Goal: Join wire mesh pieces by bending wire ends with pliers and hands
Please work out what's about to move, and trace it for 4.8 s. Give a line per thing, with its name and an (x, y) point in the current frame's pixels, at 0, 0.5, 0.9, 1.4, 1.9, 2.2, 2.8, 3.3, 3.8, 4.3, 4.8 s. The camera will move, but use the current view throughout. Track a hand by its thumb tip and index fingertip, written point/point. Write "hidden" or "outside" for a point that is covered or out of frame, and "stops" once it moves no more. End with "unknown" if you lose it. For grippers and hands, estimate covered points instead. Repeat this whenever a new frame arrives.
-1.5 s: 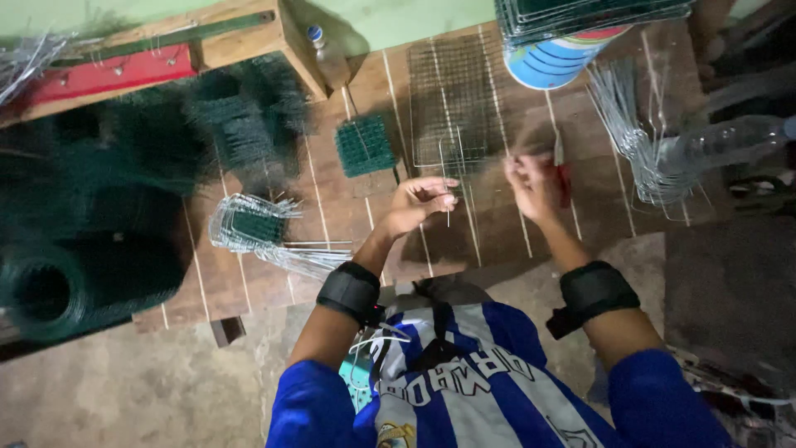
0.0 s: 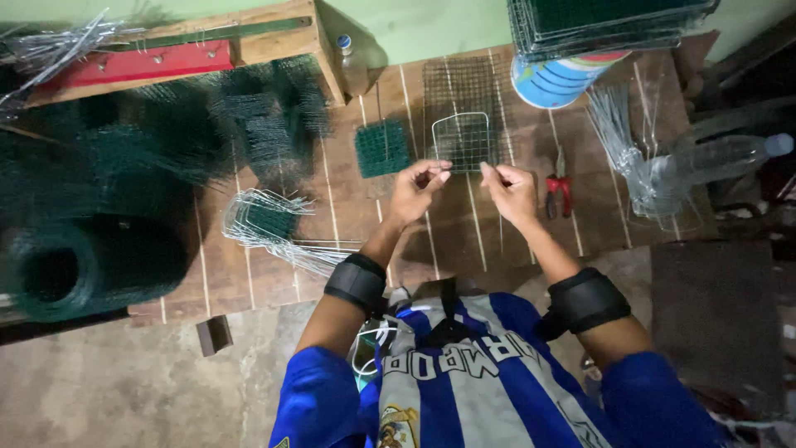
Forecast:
bent wire frame with small mesh panel: (461, 142) (459, 147) (449, 158) (450, 160) (450, 160) (447, 161) (465, 136) (447, 121) (437, 130) stops
left hand: (446, 175)/(449, 165) (442, 175)/(438, 153) (423, 152)/(424, 148) (417, 156)/(425, 156) (434, 167)/(433, 146) (441, 180)/(433, 143) (467, 168)/(456, 144) (437, 135)/(437, 137) (422, 138)/(423, 142) (412, 158)/(413, 139) (413, 157)/(412, 139)
right hand: (485, 169)/(486, 186) (479, 167)/(482, 171) (471, 177)/(477, 186) (478, 175)/(477, 190) (477, 170)/(479, 196) (474, 173)/(474, 195) (480, 158)/(486, 169) (445, 170)/(454, 161) (460, 142)/(457, 143) (457, 150)/(455, 148) (456, 151)/(456, 148)

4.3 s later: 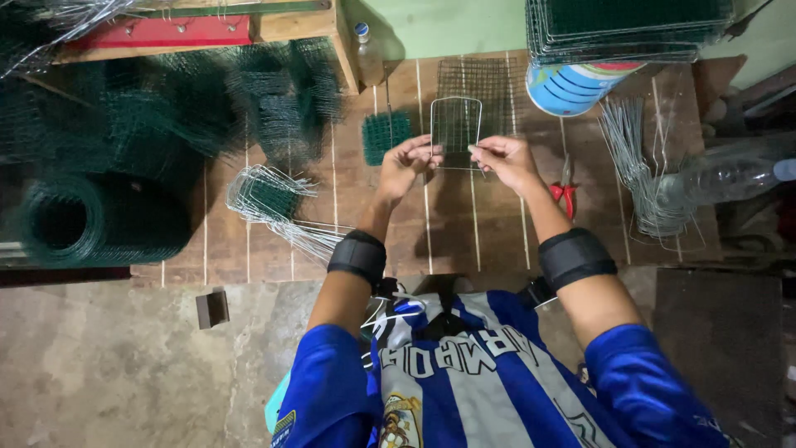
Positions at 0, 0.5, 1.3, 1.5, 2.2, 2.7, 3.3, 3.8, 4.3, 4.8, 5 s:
left hand: (428, 155)/(431, 136) (429, 154)/(429, 136) (428, 153)/(429, 138) (428, 156)/(429, 142) (431, 157)/(432, 142) (428, 162)/(426, 146) (427, 168)/(425, 150) (430, 170)/(425, 152) (433, 169)/(429, 155) (429, 166)/(423, 148) (427, 166)/(422, 145)
right hand: (474, 151)/(472, 149) (472, 152)/(472, 149) (470, 153)/(469, 159) (473, 146)/(470, 152) (471, 164)/(472, 156) stops

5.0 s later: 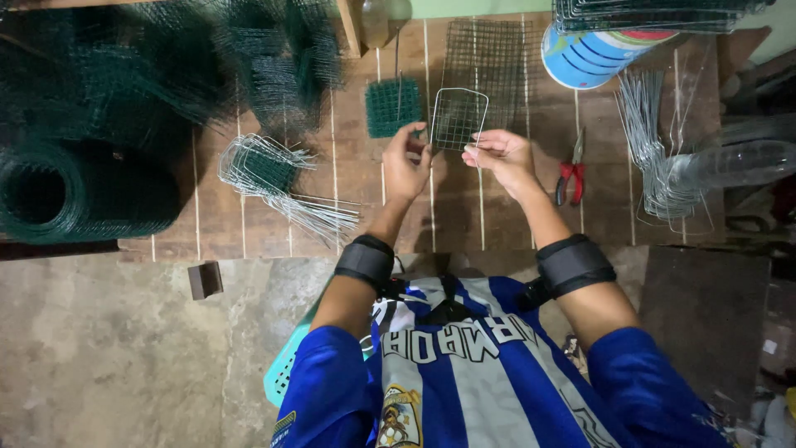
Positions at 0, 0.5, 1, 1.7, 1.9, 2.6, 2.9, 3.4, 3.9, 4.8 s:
bent wire frame with small mesh panel: (459, 118) (456, 117) (465, 118) (459, 125) (459, 126) (458, 127) (458, 127) (451, 130) stops
left hand: (427, 146)/(422, 124) (427, 148)/(435, 135) (426, 149)/(423, 126) (427, 157)/(433, 147) (427, 157)/(434, 152) (428, 151)/(431, 152) (430, 147)/(426, 149) (430, 153)/(424, 153) (433, 153)/(429, 153) (427, 145)/(431, 141)
right hand: (473, 150)/(473, 136) (472, 149)/(473, 136) (478, 148)/(480, 136) (476, 156)/(475, 143) (475, 157)/(476, 145) (472, 156)/(473, 146) (471, 156)/(474, 147) (466, 160)/(470, 151) (472, 159)/(475, 147) (473, 163)/(472, 154)

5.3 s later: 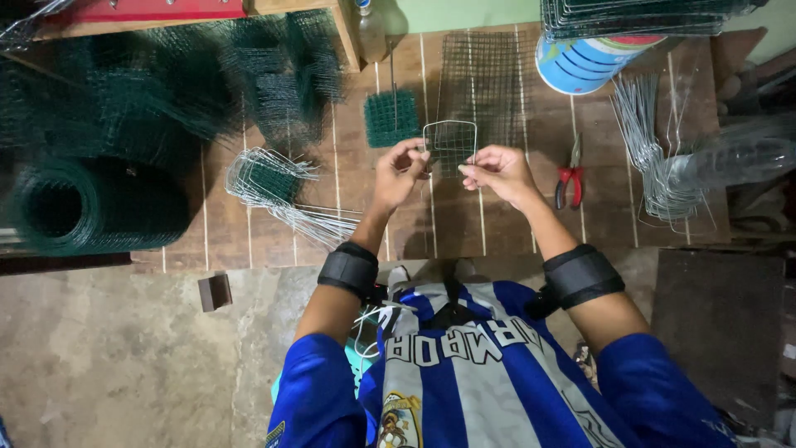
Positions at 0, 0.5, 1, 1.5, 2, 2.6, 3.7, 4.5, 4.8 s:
bent wire frame with small mesh panel: (449, 147) (449, 151) (452, 151) (459, 137) (456, 138) (473, 119) (467, 126) (450, 140) (447, 140)
left hand: (425, 156)/(425, 142) (425, 158)/(428, 143) (426, 154)/(429, 142) (426, 164)/(427, 146) (432, 161)/(429, 154) (468, 174)/(466, 157) (471, 172)/(464, 151) (468, 173)/(467, 157) (461, 171)/(461, 166)
right hand: (467, 169)/(468, 165) (469, 170)/(471, 165) (467, 171)/(471, 167) (476, 160)/(481, 158) (469, 162)/(476, 161) (481, 145)/(487, 148) (476, 154)/(483, 161) (483, 144)/(485, 147) (478, 146)/(476, 149)

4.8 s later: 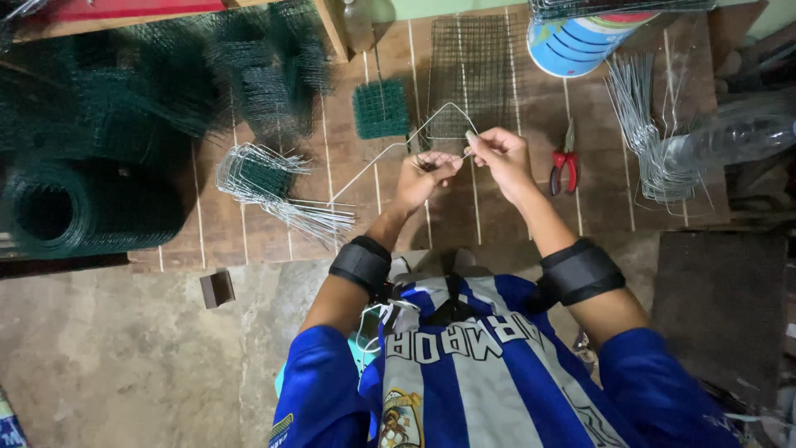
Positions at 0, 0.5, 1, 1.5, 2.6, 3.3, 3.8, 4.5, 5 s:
red-handled pliers: (565, 158) (565, 158) (565, 158) (565, 158) (565, 158) (565, 158) (551, 167) (480, 120) (459, 116)
bent wire frame with small mesh panel: (442, 134) (442, 133) (441, 134) (440, 134) (430, 127) (420, 115) (398, 115) (417, 120) (422, 123)
left hand: (456, 166)/(456, 161) (451, 166)/(455, 162) (453, 166)/(456, 162) (454, 166)/(456, 162) (450, 151)/(451, 144) (436, 138)/(434, 137) (420, 133)/(420, 130) (431, 151)/(434, 135) (436, 157)/(426, 128)
right hand: (473, 140)/(471, 143) (481, 154)/(472, 146) (479, 154)/(476, 146) (476, 147)/(474, 141) (462, 127)/(461, 129) (500, 158)/(511, 149) (532, 184)/(560, 175) (477, 132)/(475, 134) (446, 133)/(455, 130)

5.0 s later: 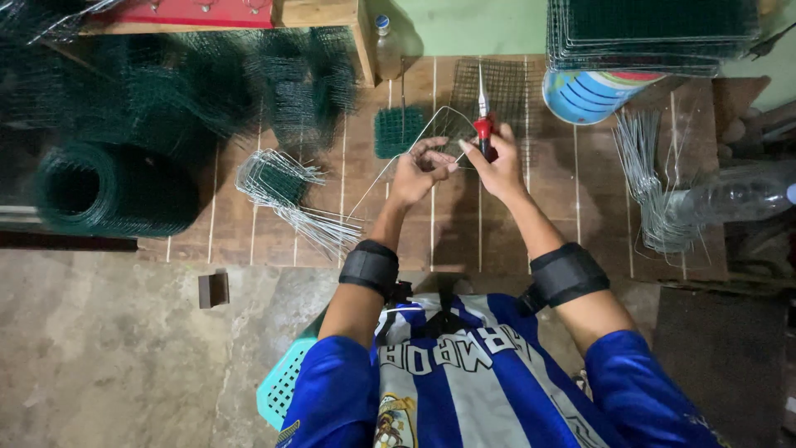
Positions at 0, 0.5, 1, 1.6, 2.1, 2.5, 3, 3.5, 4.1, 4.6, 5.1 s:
red-handled pliers: (484, 126) (491, 121) (488, 146) (481, 174) (482, 178) (491, 172) (491, 171) (504, 173) (512, 166) stops
bent wire frame with small mesh panel: (443, 136) (447, 129) (431, 116) (434, 112) (453, 113) (459, 107) (467, 109) (476, 115) (481, 112) (484, 105) (489, 109)
left hand: (452, 169)/(446, 141) (447, 170)/(441, 146) (431, 149)/(433, 141) (433, 140)/(435, 136) (447, 145)/(447, 141) (451, 143)/(451, 133) (453, 142)/(456, 130) (463, 144)/(469, 135) (467, 142)/(474, 133) stops
right hand: (465, 147)/(473, 144) (472, 137)/(481, 138) (487, 172)/(483, 166) (482, 191)/(482, 191) (484, 196)/(485, 194) (487, 190)/(492, 187) (488, 187)/(490, 181) (496, 190)/(501, 185) (501, 186)/(504, 179) stops

